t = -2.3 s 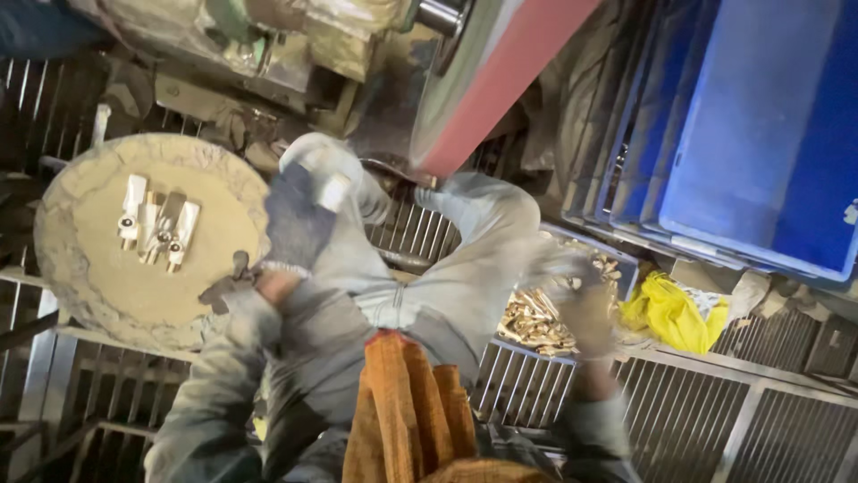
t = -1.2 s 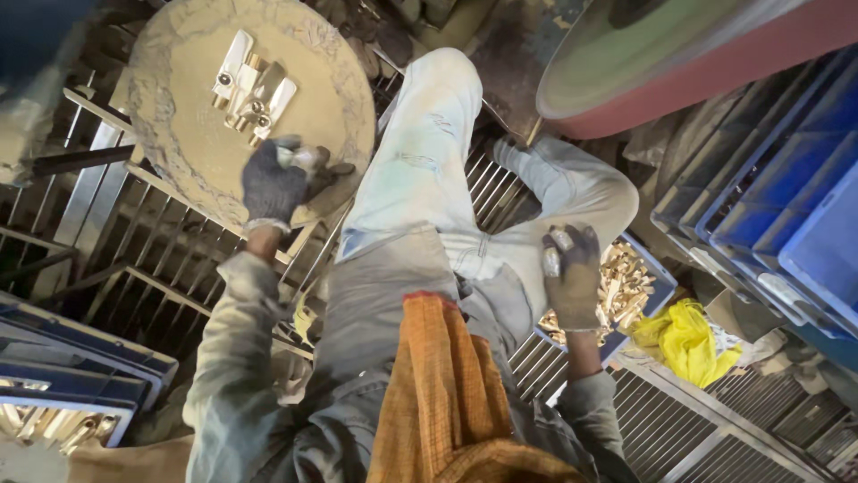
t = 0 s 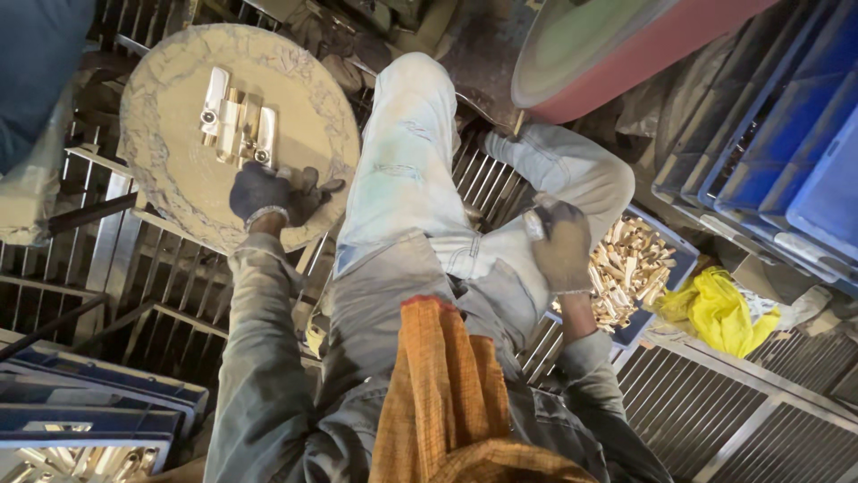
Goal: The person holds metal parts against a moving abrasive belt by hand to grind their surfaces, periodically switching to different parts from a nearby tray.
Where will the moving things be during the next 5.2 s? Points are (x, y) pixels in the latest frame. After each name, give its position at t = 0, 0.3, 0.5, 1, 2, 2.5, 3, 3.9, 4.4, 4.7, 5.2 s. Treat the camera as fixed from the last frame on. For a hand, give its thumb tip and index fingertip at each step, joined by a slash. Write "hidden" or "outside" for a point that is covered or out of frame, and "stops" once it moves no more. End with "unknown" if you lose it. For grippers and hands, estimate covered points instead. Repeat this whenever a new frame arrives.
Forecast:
brass faucet body: (265, 137) (266, 135) (267, 142) (337, 161) (567, 226) (576, 233) (523, 230) (535, 234) (564, 225) (589, 215) (581, 168)
left hand: (286, 168)/(261, 173) (279, 164)/(263, 168) (278, 172)/(267, 172) (329, 200)/(349, 189) (418, 167)/(446, 180) (454, 188)/(469, 191) (472, 241)/(485, 192) (478, 230)/(479, 183) (493, 223)/(507, 177) (510, 223)/(524, 173) (521, 185)/(513, 149)
right hand: (532, 215)/(540, 197) (526, 214)/(537, 199) (527, 214)/(535, 198) (528, 222)/(531, 203) (571, 244)/(580, 204) (554, 252)/(589, 230) (512, 255)/(540, 221) (527, 266)/(554, 236) (548, 254)/(571, 219) (564, 238)/(589, 208) (562, 188)/(580, 160)

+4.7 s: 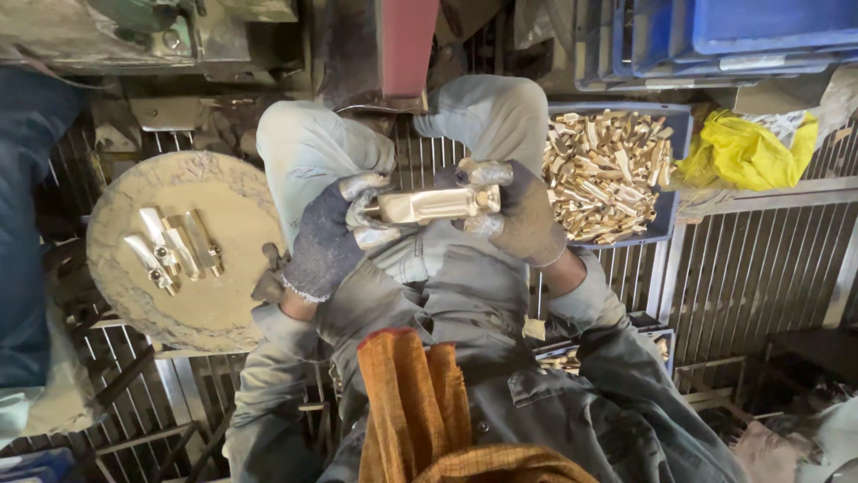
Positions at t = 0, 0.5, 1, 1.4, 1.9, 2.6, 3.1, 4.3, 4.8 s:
brass faucet body: (433, 204) (434, 149) (429, 111) (428, 103) (426, 101) (427, 95) (439, 189) (477, 172) (426, 226)
left hand: (395, 232)/(381, 181) (404, 183)/(388, 149) (402, 144)/(370, 118) (404, 133)/(400, 127) (400, 127)/(398, 121) (400, 121)/(405, 119) (409, 206)/(392, 165) (429, 242)/(417, 200) (380, 224)/(383, 207)
right hand: (456, 219)/(473, 174) (449, 162)/(458, 123) (439, 104)/(442, 89) (443, 89)/(443, 74) (438, 79)/(441, 72) (436, 69)/(437, 72) (464, 204)/(469, 162) (490, 175)/(490, 149) (416, 193)/(390, 188)

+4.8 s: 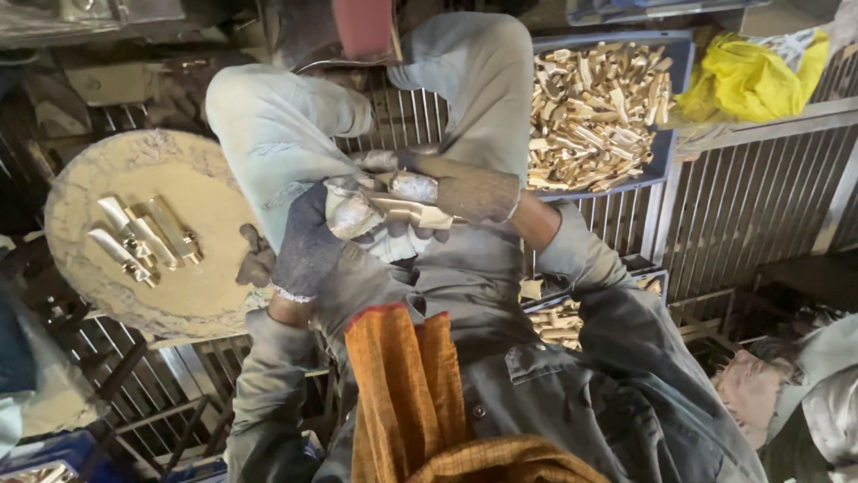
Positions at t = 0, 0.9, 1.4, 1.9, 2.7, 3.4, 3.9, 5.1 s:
brass faucet body: (409, 209) (403, 194) (396, 141) (396, 78) (395, 64) (401, 104) (403, 168) (395, 74)
left hand: (360, 209)/(361, 190) (355, 232)/(333, 177) (351, 176)/(331, 131) (351, 106)/(336, 84) (345, 83)/(342, 75) (350, 131)/(333, 96) (346, 189)/(332, 148) (345, 103)/(341, 84)
right hand: (393, 178)/(365, 170) (434, 215)/(436, 160) (421, 162)/(423, 110) (415, 85)/(416, 67) (402, 55)/(408, 50) (425, 121)/(428, 77) (436, 191)/(433, 135) (413, 80)/(419, 67)

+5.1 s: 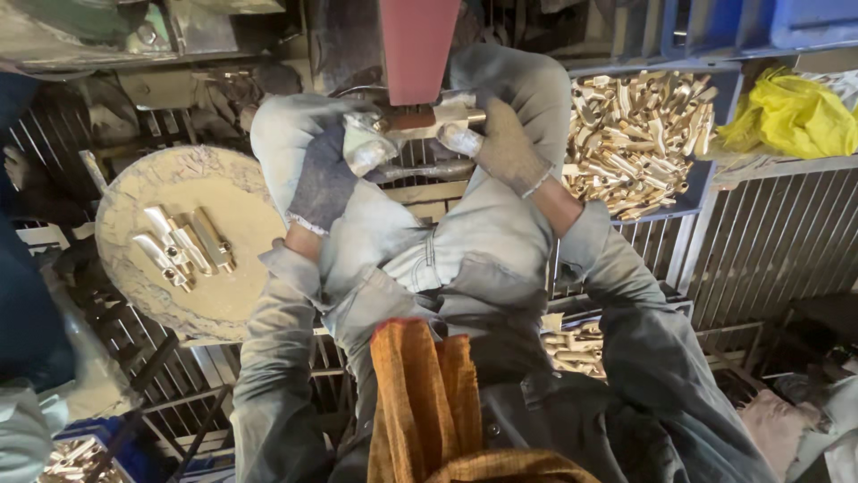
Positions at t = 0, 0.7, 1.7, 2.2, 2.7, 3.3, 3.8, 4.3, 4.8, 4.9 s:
brass faucet body: (426, 121) (438, 101) (435, 217) (433, 226) (433, 223) (441, 217) (438, 143) (436, 115) stops
left hand: (377, 149)/(374, 127) (374, 125)/(375, 114) (377, 236)/(364, 197) (376, 238)/(362, 199) (375, 244)/(359, 207) (388, 242)/(373, 200) (386, 166)/(386, 148) (389, 133)/(384, 122) stops
right hand: (444, 131)/(450, 111) (435, 96)/(443, 93) (464, 239)/(465, 186) (464, 250)/(471, 189) (465, 241)/(470, 187) (469, 239)/(473, 188) (457, 154)/(462, 125) (457, 115)/(459, 103) stops

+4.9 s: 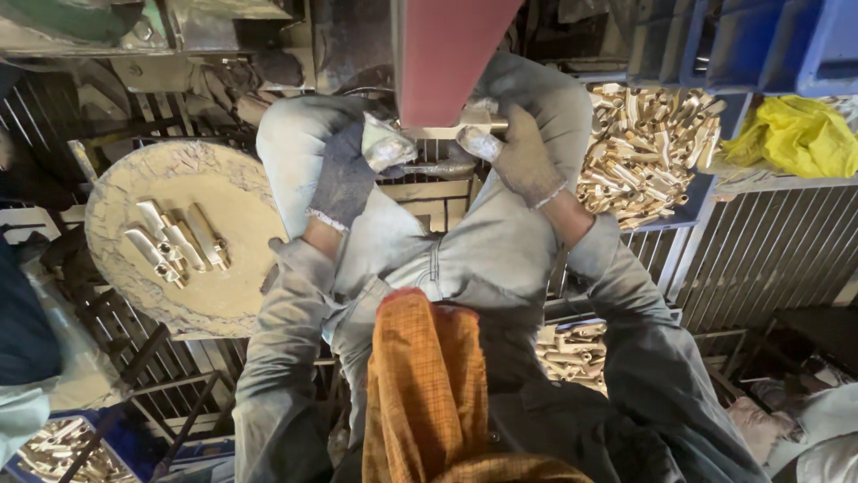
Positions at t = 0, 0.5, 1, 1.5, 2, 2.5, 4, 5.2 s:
brass faucet body: (445, 129) (452, 189) (452, 252) (442, 159) (431, 133) (427, 130) (401, 244) (421, 231)
left hand: (396, 141)/(396, 133) (386, 205)/(389, 181) (390, 272)/(383, 231) (383, 179)/(387, 157) (378, 141)/(383, 125) (383, 135)/(388, 127) (358, 241)/(366, 213) (396, 233)/(410, 196)
right hand: (463, 128)/(472, 112) (475, 207)/(485, 159) (482, 272)/(489, 218) (460, 178)/(476, 137) (445, 140)/(456, 113) (445, 131)/(455, 116) (422, 294)/(433, 250) (415, 287)/(413, 251)

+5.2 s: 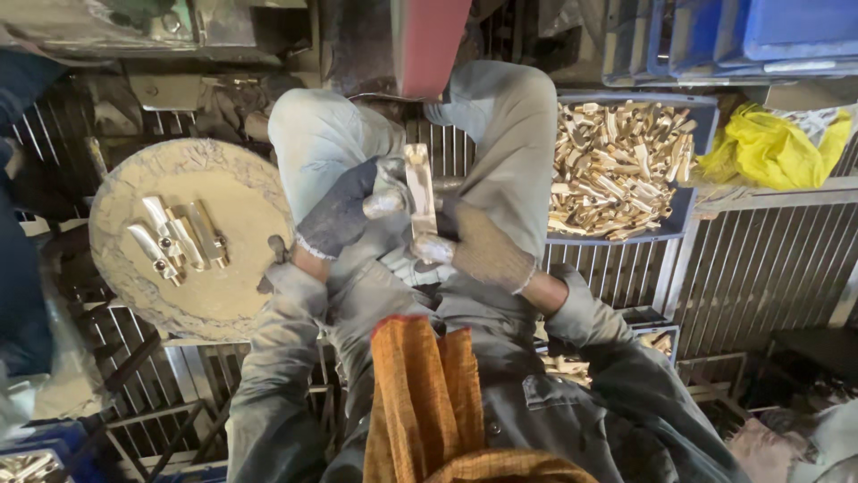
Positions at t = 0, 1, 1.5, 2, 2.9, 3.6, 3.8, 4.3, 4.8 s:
brass faucet body: (421, 195) (422, 137) (420, 151) (420, 210) (421, 227) (419, 168) (420, 155) (421, 140) (420, 143)
left hand: (396, 198)/(409, 166) (399, 132)/(398, 110) (403, 167)/(404, 128) (404, 224)/(415, 179) (423, 256)/(430, 198) (423, 179)/(418, 144) (413, 153)/(399, 142) (413, 133)/(411, 123) (406, 131)/(414, 125)
right hand: (416, 244)/(413, 216) (417, 127)/(407, 126) (419, 190)/(414, 167) (430, 262)/(414, 212) (439, 258)/(425, 222) (411, 209)/(413, 182) (410, 195)/(405, 175) (401, 176)/(398, 158) (405, 175)/(408, 163)

